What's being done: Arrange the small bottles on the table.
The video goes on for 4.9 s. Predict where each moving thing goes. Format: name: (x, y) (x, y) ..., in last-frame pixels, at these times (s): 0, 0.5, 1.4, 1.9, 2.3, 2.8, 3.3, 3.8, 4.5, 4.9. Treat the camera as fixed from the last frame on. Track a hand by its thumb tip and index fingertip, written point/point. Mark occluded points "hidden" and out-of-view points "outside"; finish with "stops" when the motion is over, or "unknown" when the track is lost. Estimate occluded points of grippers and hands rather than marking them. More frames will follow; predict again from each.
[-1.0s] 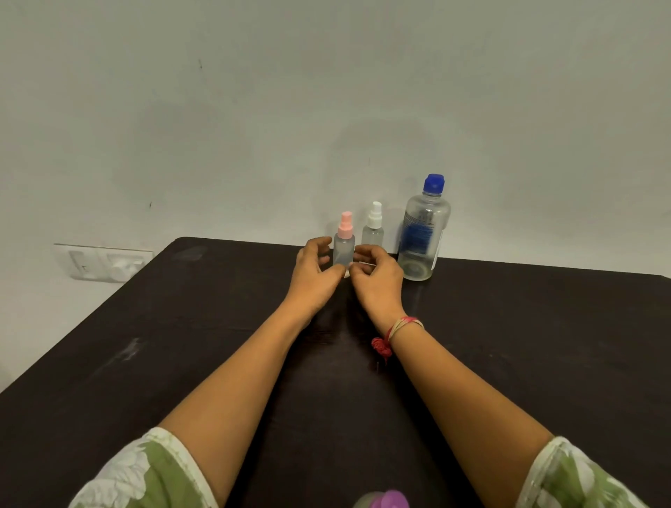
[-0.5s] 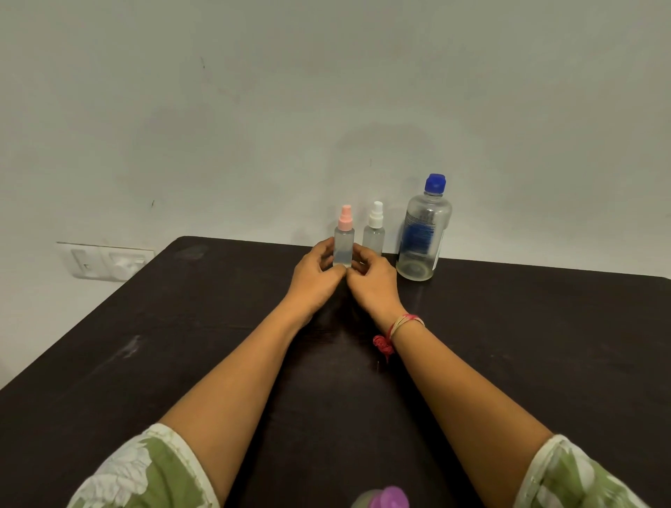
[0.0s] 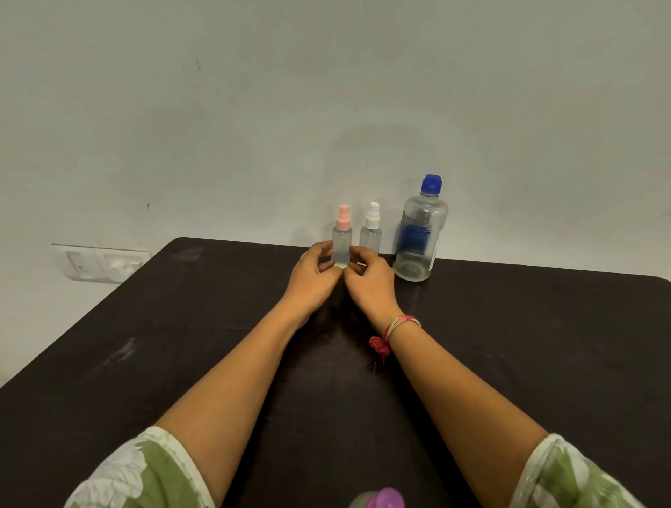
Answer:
small spray bottle with purple cap: (379, 501) (379, 501) (379, 501) (379, 501) outside (374, 494) (344, 388) (300, 274) (304, 242) (308, 241)
left hand: (339, 267)/(332, 241) (340, 269)/(332, 241) (341, 342)/(349, 329) (336, 486)/(350, 461) outside/(363, 479) outside/(362, 507) (356, 437)/(341, 384) (309, 298)/(295, 270) (310, 260)/(298, 236) (309, 266)/(307, 243)
right hand: (348, 268)/(352, 245) (350, 270)/(352, 245) (362, 340)/(356, 318) (418, 457)/(387, 440) outside/(372, 484) outside/(377, 503) (332, 439)/(346, 393) (300, 319)/(313, 281) (308, 277)/(309, 247) (310, 283)/(305, 248)

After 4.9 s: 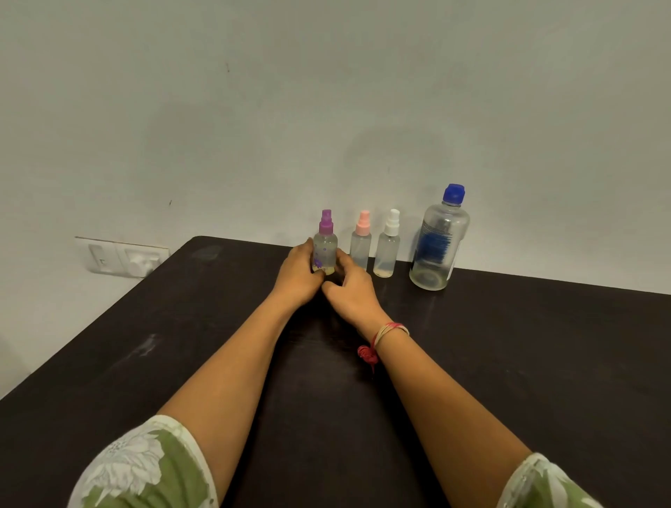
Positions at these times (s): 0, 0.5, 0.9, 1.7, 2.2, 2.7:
right hand: (326, 286)/(323, 251) (335, 288)/(327, 251) (334, 287)/(332, 250) (355, 267)/(360, 244) (374, 262)/(381, 247) (370, 264)/(377, 255)

